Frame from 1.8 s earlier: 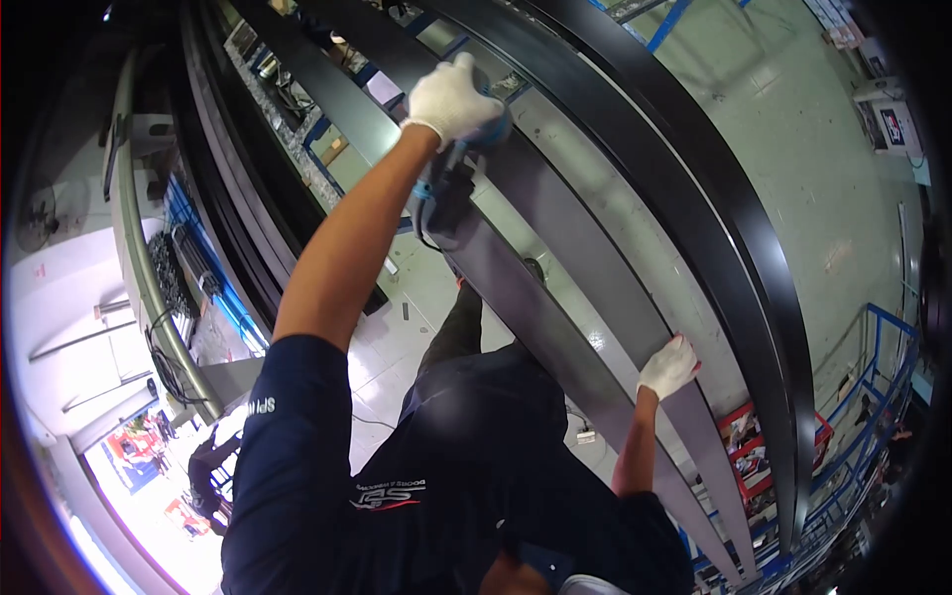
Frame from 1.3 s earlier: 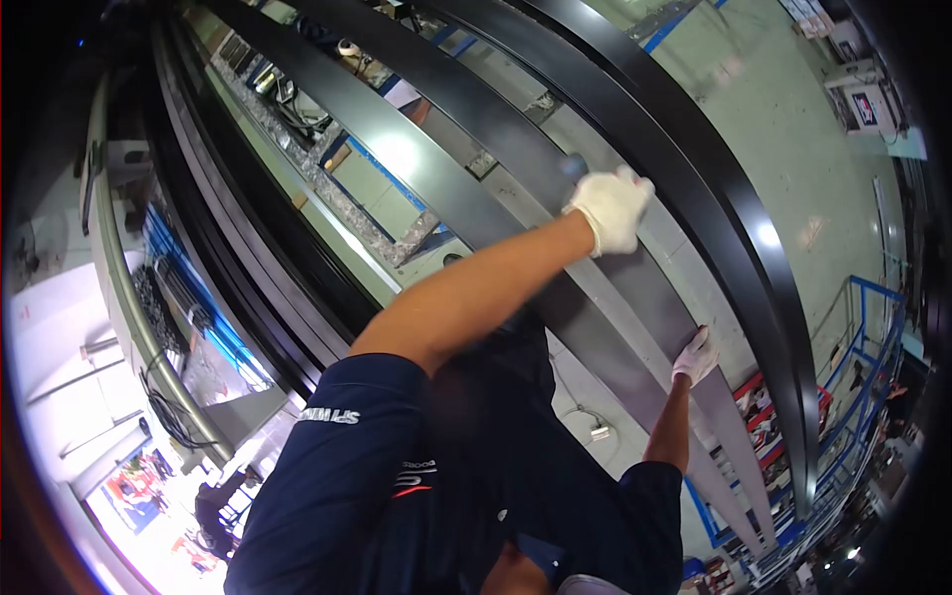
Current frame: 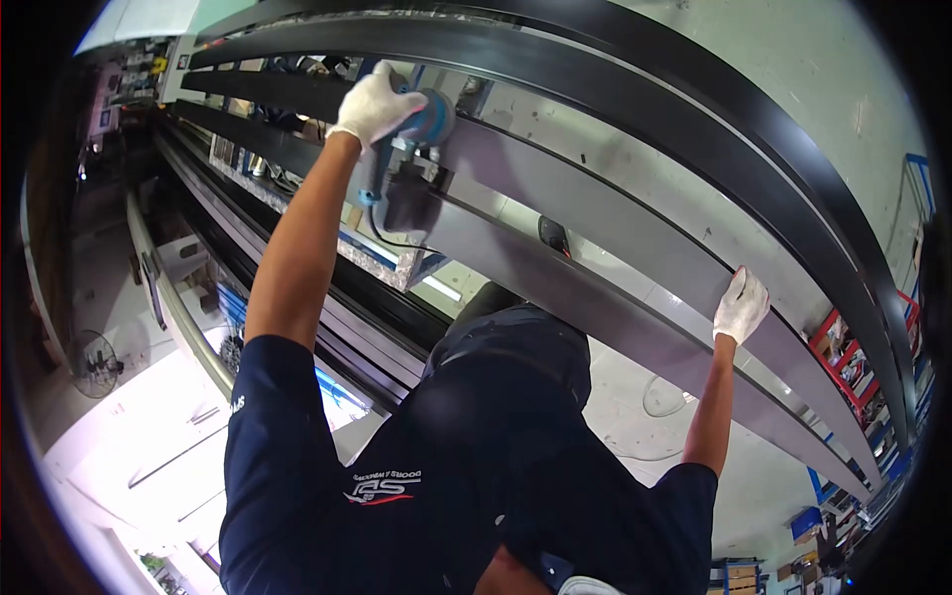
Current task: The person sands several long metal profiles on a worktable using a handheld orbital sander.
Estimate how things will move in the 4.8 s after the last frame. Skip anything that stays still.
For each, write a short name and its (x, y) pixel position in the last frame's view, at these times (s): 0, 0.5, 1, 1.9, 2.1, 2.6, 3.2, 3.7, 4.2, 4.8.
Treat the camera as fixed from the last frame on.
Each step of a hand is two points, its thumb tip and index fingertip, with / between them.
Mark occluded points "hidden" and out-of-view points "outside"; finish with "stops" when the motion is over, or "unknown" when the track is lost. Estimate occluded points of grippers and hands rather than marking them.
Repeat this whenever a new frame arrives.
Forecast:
teal corded orbital sander: (409, 144) (521, 220) (435, 157) (500, 186) (465, 174) (344, 137) (349, 150) (465, 208) (347, 153) (290, 135)
left hand: (428, 101)/(399, 79) (577, 169)/(536, 131) (463, 100)/(413, 91) (524, 282)/(505, 231) (468, 252)/(462, 215) (345, 202)/(347, 187) (357, 260)/(366, 252) (417, 317)/(427, 310) (318, 255)/(332, 249) (275, 243)/(287, 238)
right hand: (742, 270)/(743, 271) (743, 270)/(744, 271) (741, 266)/(740, 270) (494, 130)/(519, 129) (461, 107)/(489, 106) (336, 79)/(356, 79) (344, 92)/(363, 90) (494, 117)/(524, 124) (374, 74)/(400, 72) (308, 65)/(331, 55)

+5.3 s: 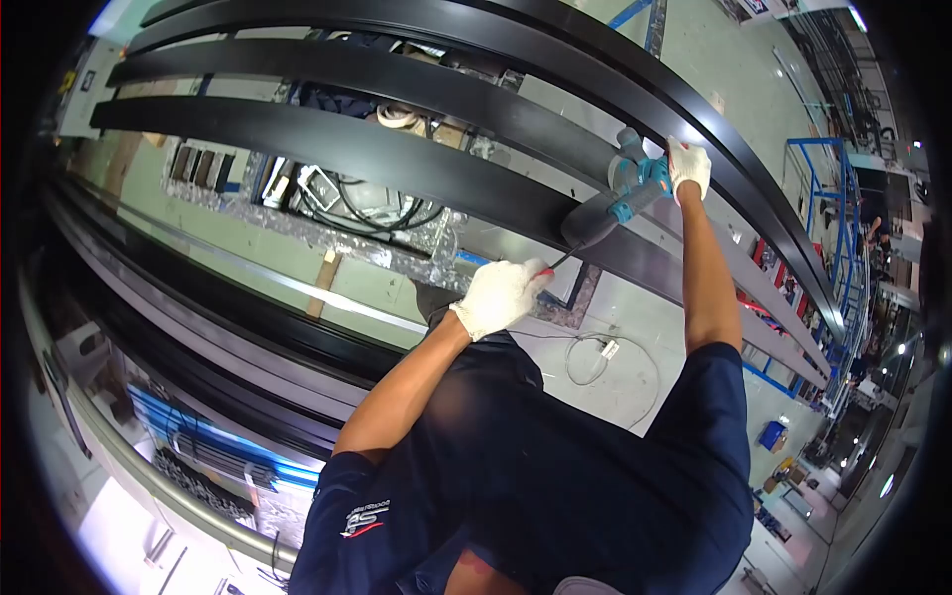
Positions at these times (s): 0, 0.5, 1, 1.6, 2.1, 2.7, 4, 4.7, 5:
teal corded orbital sander: (632, 186) (497, 94) (309, 57) (502, 107) (627, 163) (402, 62) (511, 115) (343, 59) (245, 56)
left hand: (543, 277)/(538, 274) (368, 203)/(373, 208) (260, 193)/(270, 209) (369, 209)/(372, 211) (486, 221)/(481, 219) (274, 201)/(282, 212) (355, 205)/(361, 208) (243, 208)/(254, 212) (196, 191)/(200, 187)
right hand: (668, 134)/(671, 146) (522, 36)/(536, 62) outside/(335, 11) (547, 63)/(559, 86) (665, 135)/(666, 157) (443, 10)/(458, 31) (593, 65)/(594, 97) outside/(405, 14) outside/(283, 5)

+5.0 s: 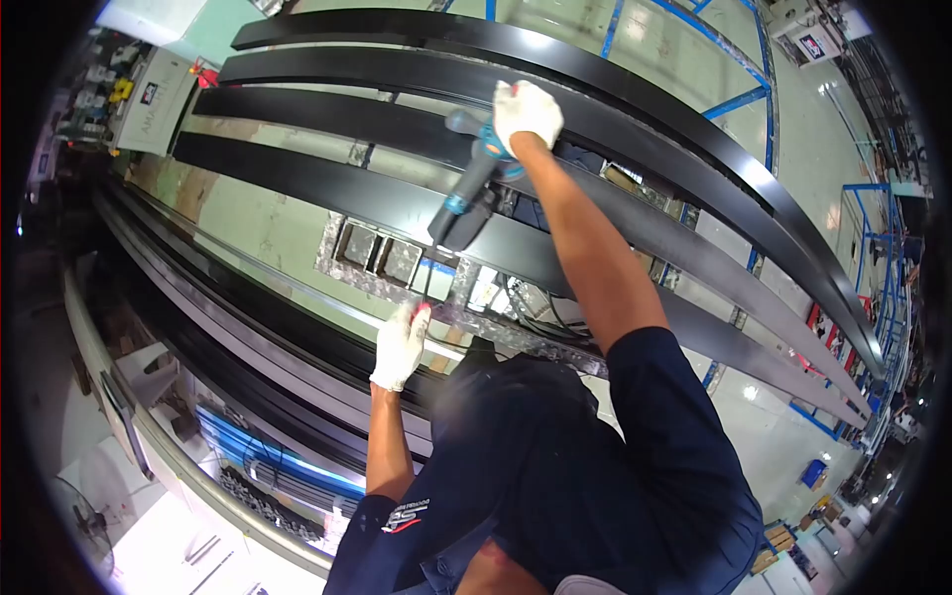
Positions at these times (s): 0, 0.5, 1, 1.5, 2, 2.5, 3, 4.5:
teal corded orbital sander: (485, 164) (419, 166) (505, 176) (696, 300) (631, 228) (412, 127) (466, 147) (577, 192)
left hand: (427, 310)/(422, 300) (431, 131)/(427, 100) (519, 137)/(504, 129) (733, 277)/(726, 261) (664, 194)/(652, 182) (418, 78)/(398, 82) (481, 99)/(457, 95) (606, 150)/(586, 139)
right hand: (500, 83)/(512, 101) (492, 131)/(501, 144) (728, 312)/(735, 310) (727, 312)/(725, 312) (728, 313)/(726, 315) (729, 314)/(726, 318) (728, 314)/(724, 318) (736, 325)/(737, 318)

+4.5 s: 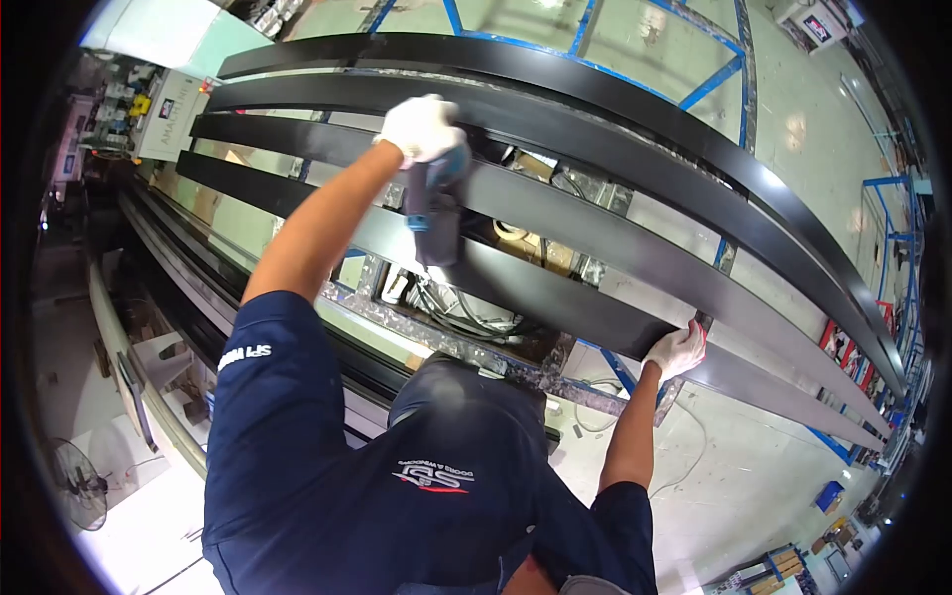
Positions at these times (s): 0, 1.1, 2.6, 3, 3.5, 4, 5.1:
teal corded orbital sander: (434, 181) (425, 182) (346, 155) (385, 170) (587, 247) (717, 300) (422, 185)
left hand: (459, 135)/(444, 127) (449, 137)/(434, 131) (348, 112)/(336, 113) (399, 123)/(383, 120) (635, 218)/(625, 200) (758, 302)/(755, 285) (450, 146)/(436, 137)
right hand: (688, 330)/(692, 322) (686, 329)/(689, 321) (687, 330)/(690, 322) (685, 330)/(688, 322) (683, 329)/(688, 321) (700, 349)/(706, 342) (703, 341)/(700, 342)

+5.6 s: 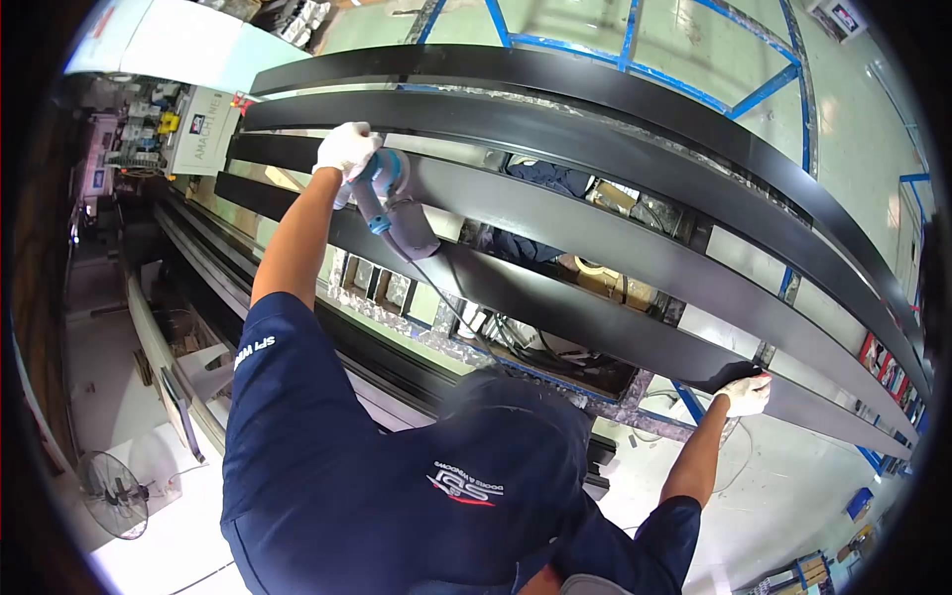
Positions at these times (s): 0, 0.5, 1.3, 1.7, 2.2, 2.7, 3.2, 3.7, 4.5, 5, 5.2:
teal corded orbital sander: (379, 186) (437, 203) (674, 306) (762, 358) (803, 375) (739, 339) (584, 259) (539, 234) (788, 359) (789, 388) (759, 376)
left hand: (380, 142)/(369, 145) (450, 154)/(430, 154) (711, 273)/(688, 258) (797, 346)/(785, 326) (829, 366)/(825, 351) (775, 333)/(774, 316) (630, 231)/(623, 219) (570, 182)/(553, 175) (820, 339)/(811, 321) (828, 357)/(813, 345) (803, 343)/(789, 331)
right hand: (770, 375)/(766, 377) (769, 377)/(763, 379) (764, 377)/(761, 375) (764, 389)/(768, 379) (794, 401)/(800, 393) (718, 348)/(719, 357) (535, 289)/(555, 286) (517, 278)/(528, 270) (774, 380)/(781, 374) (792, 362)/(797, 342) (763, 344)/(770, 327)

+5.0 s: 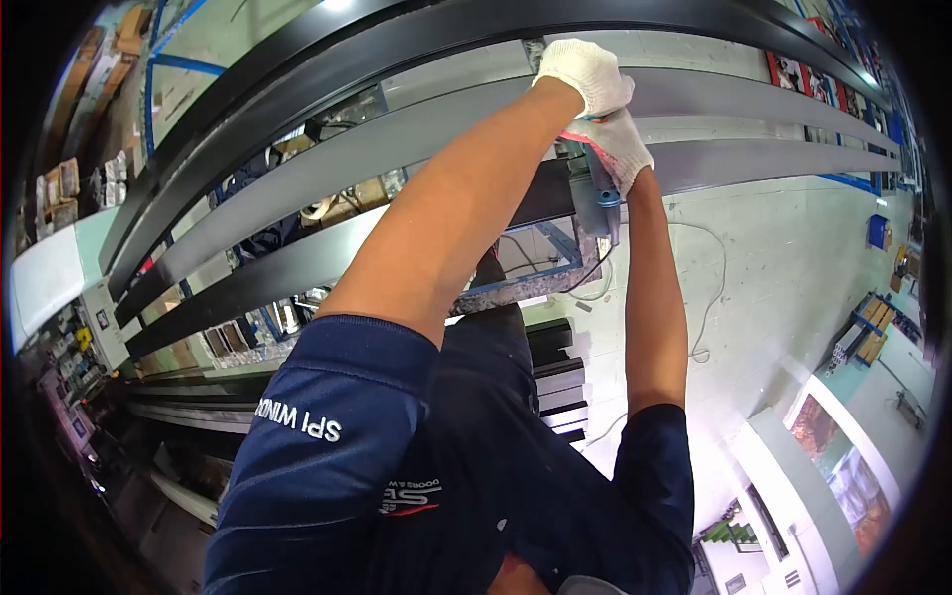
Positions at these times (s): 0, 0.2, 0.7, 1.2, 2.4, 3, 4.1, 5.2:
teal corded orbital sander: (598, 156) (516, 174) (279, 250) (230, 246) (629, 141) (347, 214) (294, 219) (571, 131)
left hand: (621, 80)/(595, 85) (536, 92)/(517, 97) (266, 177)/(270, 173) (219, 195)/(221, 194) (663, 89)/(641, 84) (362, 146)/(353, 145) (300, 164)/(293, 164) (617, 83)/(595, 76)
right hand: (557, 124)/(569, 99) (479, 139)/(485, 115) (251, 236)/(262, 191) (212, 257)/(225, 205) (615, 108)/(629, 78) (310, 202)/(361, 154) (274, 234)/(306, 167) (544, 102)/(578, 81)

